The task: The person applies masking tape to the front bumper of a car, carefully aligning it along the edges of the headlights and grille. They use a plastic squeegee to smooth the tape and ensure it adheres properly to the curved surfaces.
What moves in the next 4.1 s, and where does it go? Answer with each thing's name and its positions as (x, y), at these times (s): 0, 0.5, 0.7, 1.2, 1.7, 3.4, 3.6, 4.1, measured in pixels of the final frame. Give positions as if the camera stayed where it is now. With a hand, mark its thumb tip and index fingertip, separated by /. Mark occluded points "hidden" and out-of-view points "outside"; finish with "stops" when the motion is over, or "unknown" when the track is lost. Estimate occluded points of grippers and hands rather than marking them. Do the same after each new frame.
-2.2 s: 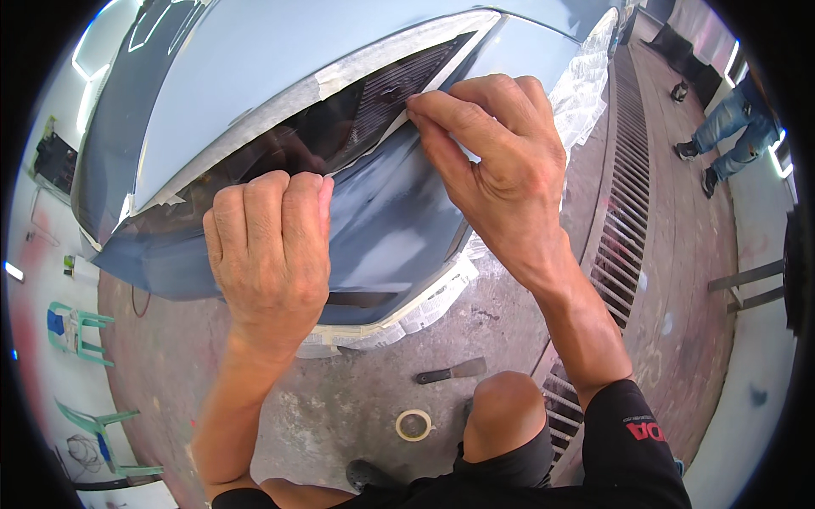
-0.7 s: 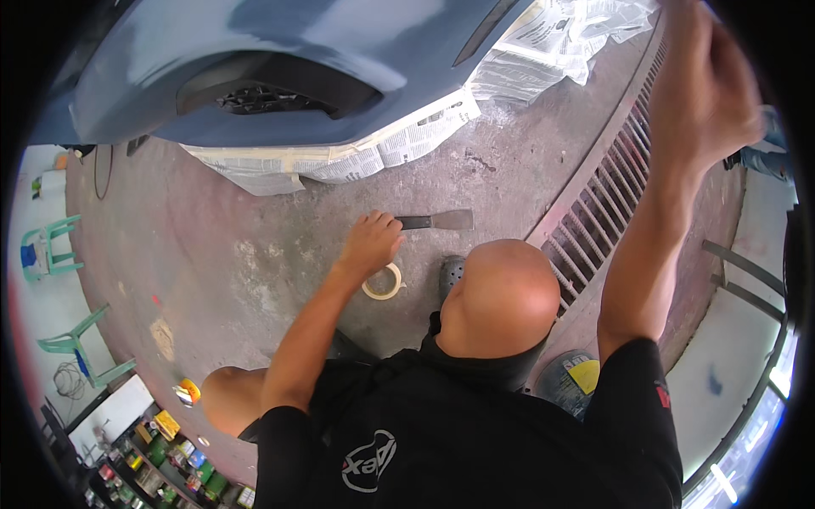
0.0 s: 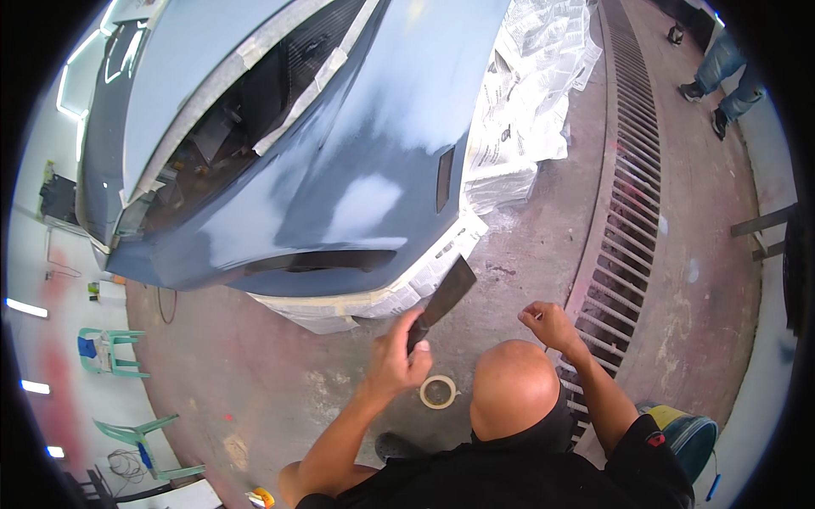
black-handled putty knife: (436, 309) (310, 191) (311, 179) (289, 165) (216, 226) (475, 381) (473, 372) (473, 372)
roll of masking tape: (438, 392) (438, 392) (438, 392) (438, 392) (438, 392) (446, 389) (448, 387) (427, 347)
left hand: (421, 345)/(416, 310) (306, 260)/(287, 189) (304, 250)/(288, 185) (278, 246)/(268, 178) (196, 298)/(198, 244) (468, 396)/(459, 386) (473, 394)/(460, 385) (448, 354)/(438, 339)
right hand: (521, 316)/(526, 315) (494, 301)/(497, 298) (504, 303)/(506, 299) (495, 305)/(498, 302) (490, 296)/(493, 291) (437, 287)/(438, 279) (419, 297)/(423, 285) (394, 336)/(391, 321)

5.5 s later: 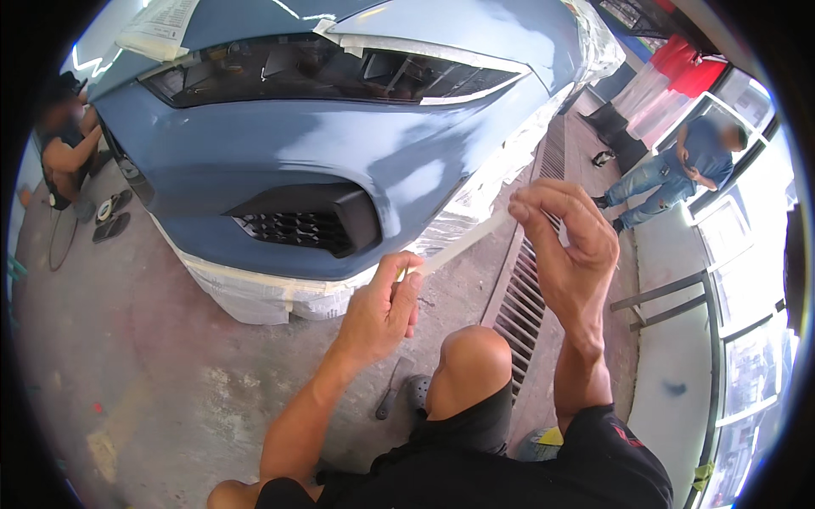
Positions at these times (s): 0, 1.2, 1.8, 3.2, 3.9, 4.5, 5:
roll of masking tape: (402, 280) (353, 394) stops
long strip of masking tape: (466, 241) (487, 240) (508, 217) (404, 167) (377, 121) (375, 114) (373, 110)
left hand: (422, 278)/(421, 264) (398, 341)/(388, 344) (519, 238)/(507, 196) (345, 183)/(342, 173) (303, 136)/(324, 116) (298, 130)/(326, 104) (296, 121)/(315, 102)
right hand: (520, 211)/(520, 200) (496, 233)/(512, 206) (515, 224)/(529, 190) (453, 168)/(457, 154) (432, 138)/(433, 123) (432, 133)/(431, 120) (433, 127)/(431, 110)

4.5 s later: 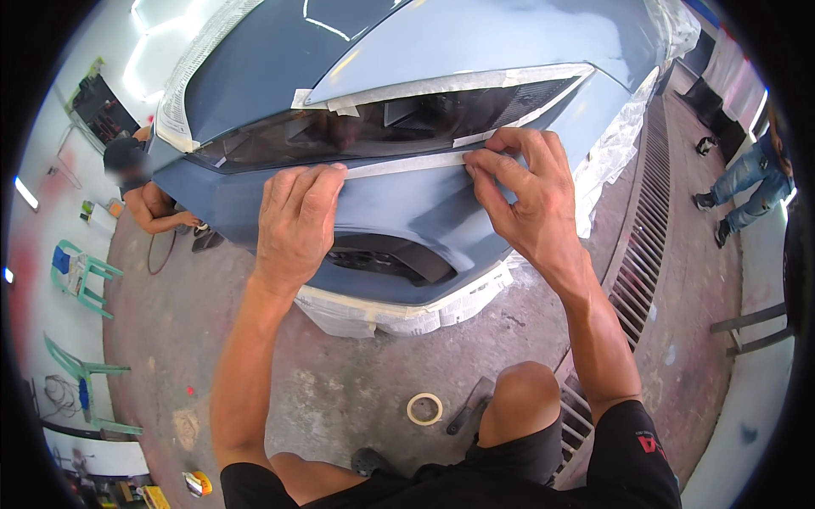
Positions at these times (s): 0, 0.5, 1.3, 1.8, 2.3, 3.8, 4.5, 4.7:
black-handled putty knife: (469, 405) (469, 405) (469, 405) (469, 405) (469, 405) (469, 405) (470, 384) (458, 324)
long strip of masking tape: (405, 164) (400, 159) (396, 161) (398, 155) (399, 153) hidden (390, 147) (390, 147)
left hand: (333, 188)/(345, 167) (329, 180)/(333, 166) (326, 182)/(337, 167) (332, 172)/(332, 156) (340, 166)/(340, 155) (373, 231)/(346, 239) (457, 404)/(450, 393) (438, 351)/(430, 320)
right hand: (478, 173)/(473, 159) (478, 166)/(470, 148) (478, 170)/(471, 155) (472, 158)/(466, 142) (464, 158)/(462, 141) (540, 242)/(553, 255) (509, 425)/(515, 428) (507, 422)/(513, 426)

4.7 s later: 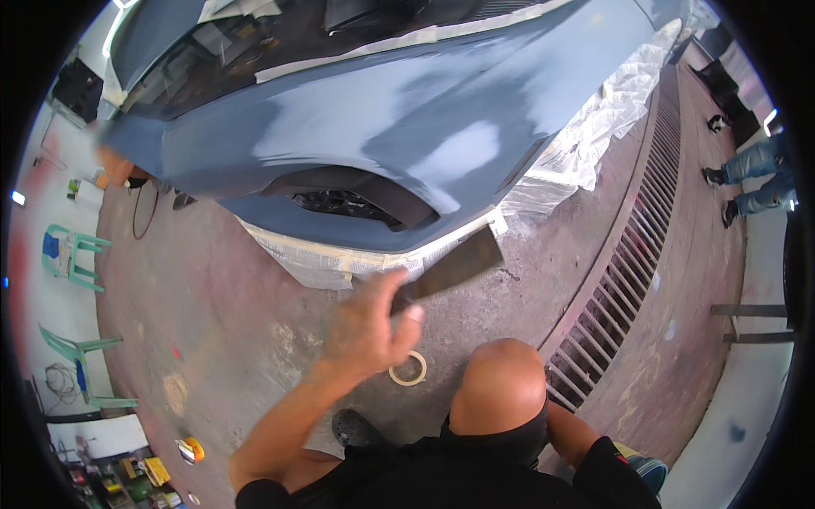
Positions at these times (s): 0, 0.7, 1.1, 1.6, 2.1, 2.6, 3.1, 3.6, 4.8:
black-handled putty knife: (433, 280) (354, 83) (253, 115) (180, 122) (300, 311) (452, 374) (432, 377) stops
roll of masking tape: (407, 368) (407, 368) (407, 368) (407, 368) (407, 368) (407, 368) (407, 366) (394, 365) (407, 311)
long strip of masking tape: (344, 56) (344, 56) (344, 56) (344, 56) (344, 56) (338, 53) (304, 58) (310, 56) (310, 56)
left hand: (411, 312)/(402, 273) (309, 139)/(320, 90) (226, 160)/(232, 116) (170, 147)/(175, 118) (272, 314)/(287, 294) (443, 382)/(449, 362) (431, 376)/(424, 365) (412, 381)/(408, 364) (472, 340)/(496, 301)
right hand: (496, 385)/(503, 389) (491, 382)/(498, 386) (492, 380)/(498, 384) (493, 378)/(499, 382) (479, 247)/(492, 251) (350, 55)/(409, 45) (298, 54)/(360, 42) (494, 241)/(502, 236) (492, 315)/(496, 306)

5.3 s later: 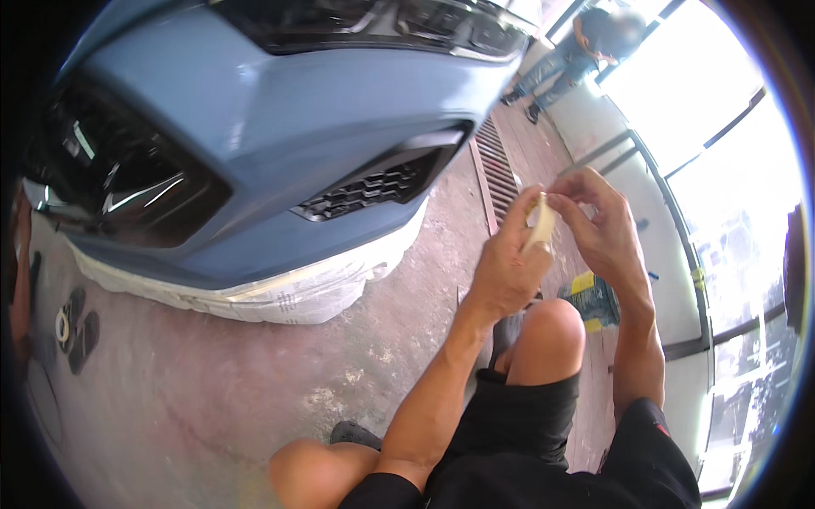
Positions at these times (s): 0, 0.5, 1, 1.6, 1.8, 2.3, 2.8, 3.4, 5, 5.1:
roll of masking tape: (537, 227) (483, 252) (421, 350) (420, 370) stops
short piece of masking tape: hidden (510, 199) (524, 190) (477, 128) (447, 81) (278, 41) (337, 36) (416, 52) (444, 154) (440, 150)
left hand: (537, 245)/(530, 191) (497, 217)/(493, 221) (443, 348)/(443, 334) (495, 119)/(469, 104) (446, 91)/(434, 79) (257, 69)/(294, 69) (313, 93)/(249, 79) (426, 92)/(409, 78) (441, 154)/(423, 146) (437, 163)/(413, 147)
right hand: (560, 203)/(561, 197) (536, 183)/(534, 175) (539, 185)/(540, 182) (519, 126)/(513, 114) (473, 73)/(454, 56) (263, 56)/(294, 16) outside (451, 19)/(462, 0) (444, 124)/(430, 124) (443, 117)/(428, 116)

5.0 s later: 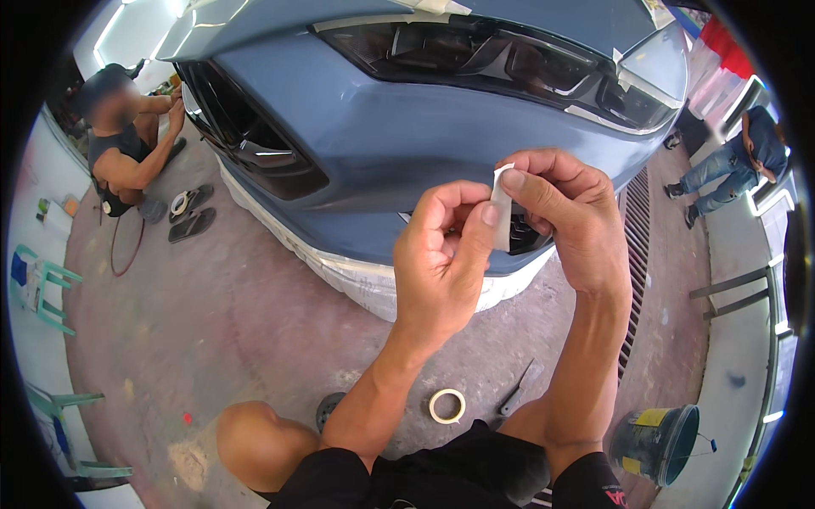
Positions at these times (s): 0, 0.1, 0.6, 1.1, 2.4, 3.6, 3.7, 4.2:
short piece of masking tape: (502, 206) (504, 201) (525, 187) (527, 198) (317, 41) (316, 36) stops
left hand: (494, 206)/(487, 192) (491, 213)/(482, 190) (525, 208)/(519, 196) (501, 227)/(478, 186) (329, 49)/(319, 65) (332, 38)/(324, 58) stops
right hand: (508, 174)/(499, 171) (514, 167)/(504, 163) (541, 161)/(531, 157) (537, 171)/(530, 168) (622, 165)/(607, 176) (609, 160)/(592, 170) stops

